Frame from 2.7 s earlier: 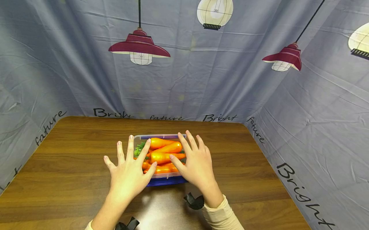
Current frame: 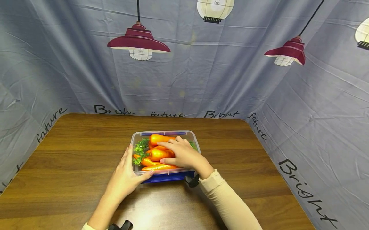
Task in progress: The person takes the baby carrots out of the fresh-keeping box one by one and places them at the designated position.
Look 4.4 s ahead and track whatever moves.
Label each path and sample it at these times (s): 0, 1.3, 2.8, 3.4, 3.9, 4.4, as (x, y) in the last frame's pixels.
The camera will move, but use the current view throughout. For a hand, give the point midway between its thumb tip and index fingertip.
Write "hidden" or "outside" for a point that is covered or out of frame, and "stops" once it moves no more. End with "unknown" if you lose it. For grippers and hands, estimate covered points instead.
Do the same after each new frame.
orange carrot with green top: (162, 154) (162, 152) (184, 135) (207, 128) (205, 135) (204, 135)
right hand: (162, 154) (160, 153) (180, 134) (206, 125) (205, 132) (206, 133)

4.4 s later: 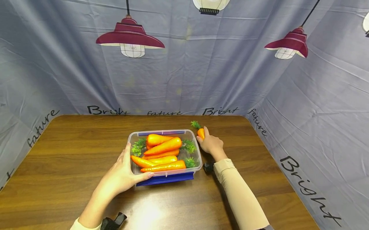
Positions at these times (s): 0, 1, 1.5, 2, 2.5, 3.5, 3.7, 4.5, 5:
orange carrot with green top: (165, 146) (165, 146) (161, 148) (162, 149) (173, 144) (219, 133) (220, 134) (220, 140) (219, 139)
right hand: (204, 131) (182, 123) (169, 146) (169, 150) (179, 145) (221, 133) (222, 134) (222, 139) (221, 139)

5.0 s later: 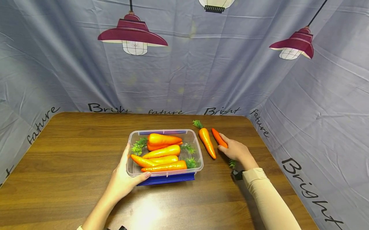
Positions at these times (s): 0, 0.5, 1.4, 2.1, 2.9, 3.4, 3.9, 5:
orange carrot with green top: (167, 167) (167, 167) (167, 167) (165, 167) (166, 166) (175, 149) (201, 137) (218, 144)
right hand: (223, 140) (223, 140) (184, 146) (169, 164) (170, 166) (180, 149) (205, 136) (221, 142)

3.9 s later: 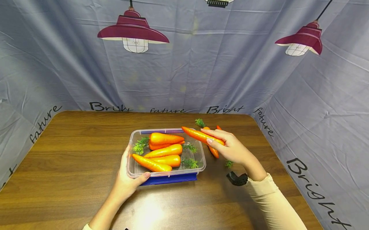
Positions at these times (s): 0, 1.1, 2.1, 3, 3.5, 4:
orange carrot with green top: (204, 137) (221, 143) (218, 143) (217, 141) (217, 143) (218, 147)
right hand: (208, 136) (224, 141) (222, 144) (219, 137) (194, 120) (160, 135)

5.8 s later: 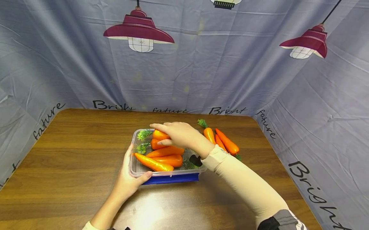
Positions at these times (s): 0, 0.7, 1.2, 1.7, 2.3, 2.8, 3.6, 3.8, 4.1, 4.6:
orange carrot with green top: (165, 135) (208, 127) (240, 137) (246, 143) (244, 144) (242, 145) stops
right hand: (157, 135) (204, 120) (235, 128) (240, 134) (240, 134) (241, 133) (213, 117) (194, 121) (173, 132) (154, 149)

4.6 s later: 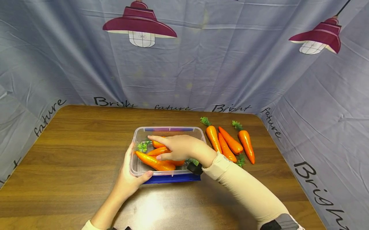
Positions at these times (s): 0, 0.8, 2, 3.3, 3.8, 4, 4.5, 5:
orange carrot with green top: (155, 163) (154, 162) (155, 156) (206, 140) (223, 163) (221, 171) (220, 173) (217, 173)
right hand: (155, 148) (149, 161) (147, 153) (202, 132) (220, 152) (218, 160) (217, 164) (217, 163)

